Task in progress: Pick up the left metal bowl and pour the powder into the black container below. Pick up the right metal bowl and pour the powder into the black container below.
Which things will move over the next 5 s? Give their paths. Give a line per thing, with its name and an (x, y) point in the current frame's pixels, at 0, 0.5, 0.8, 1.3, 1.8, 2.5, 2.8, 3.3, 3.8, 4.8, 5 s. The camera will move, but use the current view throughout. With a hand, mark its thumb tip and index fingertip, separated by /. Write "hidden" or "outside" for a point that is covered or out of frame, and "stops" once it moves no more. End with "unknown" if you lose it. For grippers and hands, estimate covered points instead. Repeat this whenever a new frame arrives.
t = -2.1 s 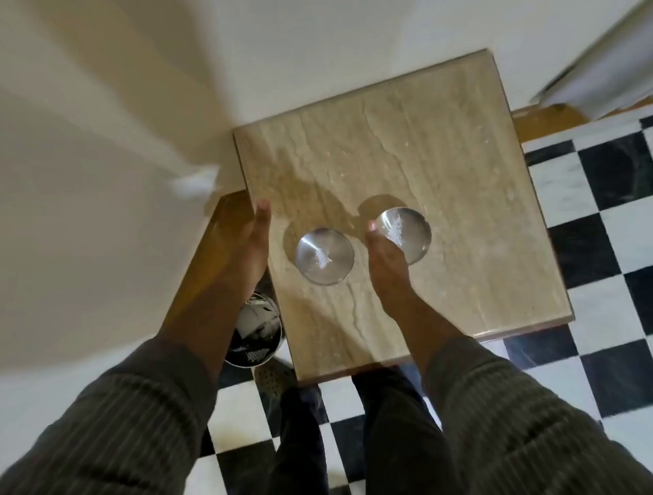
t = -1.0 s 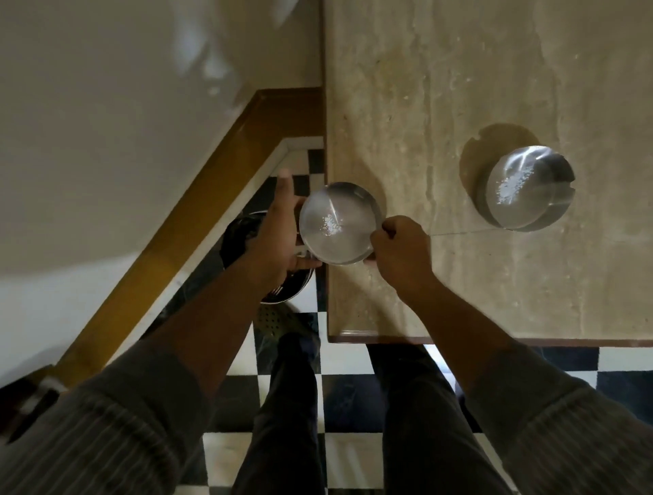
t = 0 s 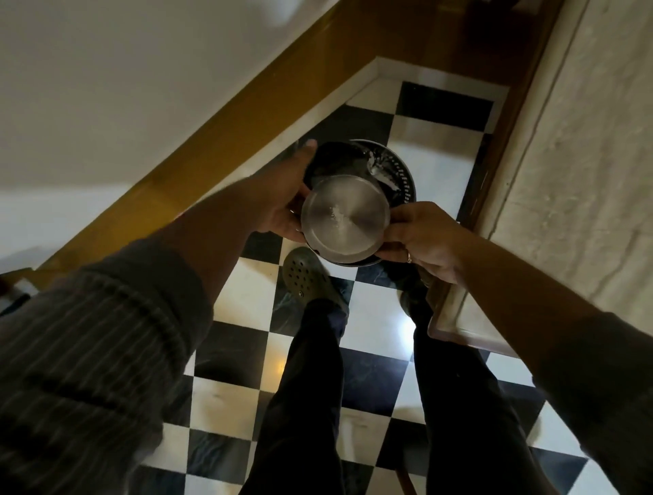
round metal bowl: (345, 217) (359, 198) (368, 203) (373, 211) (361, 216) (358, 194) (412, 172) (638, 160) outside outside outside
left hand: (324, 148)/(320, 200) (382, 210)/(373, 201) (379, 251)/(357, 156) (393, 255)/(351, 157) (377, 258)/(343, 167) (306, 158)/(326, 171) (355, 116)/(378, 139) (642, 88)/(601, 117) outside outside outside
right hand: (376, 237)/(371, 223) (400, 208)/(385, 177) (399, 231)/(405, 159) (363, 311)/(368, 213) (377, 300)/(358, 217) (398, 200)/(389, 202) (461, 183)/(447, 175) outside/(634, 201) outside/(648, 187) outside outside

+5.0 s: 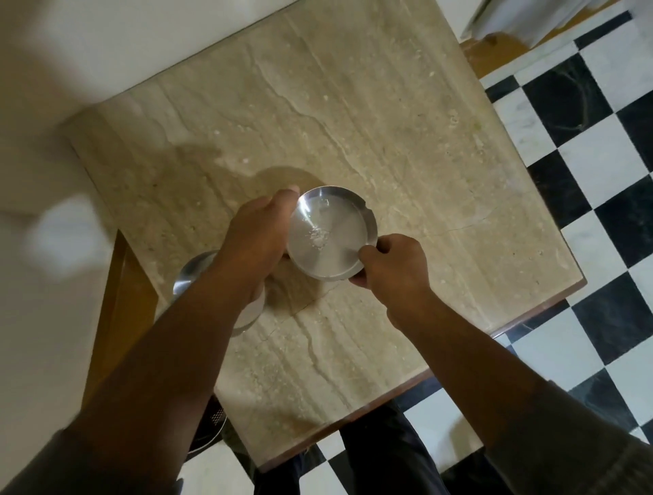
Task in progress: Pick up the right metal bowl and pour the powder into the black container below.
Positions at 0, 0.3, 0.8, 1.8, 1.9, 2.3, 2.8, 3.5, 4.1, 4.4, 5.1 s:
round metal bowl: (331, 233) (238, 275) (121, 392) (139, 404) (140, 408) (152, 392) (148, 407) (152, 409) (139, 399) (134, 352) (316, 244)
left hand: (288, 188)/(300, 211) (148, 256)/(174, 260) (15, 428)/(51, 412) (128, 468)/(118, 392) (145, 462)/(97, 394) (157, 459)/(98, 401) (157, 458)/(78, 407) (115, 445)/(103, 415) (54, 453)/(70, 438) (23, 408)/(39, 394) (261, 260)/(276, 249)
right hand: (361, 254)/(356, 252) (275, 285)/(270, 285) (137, 405)/(131, 404) (142, 448)/(115, 422) (144, 467)/(111, 415) outside/(83, 461) outside/(62, 434) (148, 426)/(137, 402) (148, 382)/(155, 385) (153, 330)/(161, 340) (354, 217)/(343, 230)

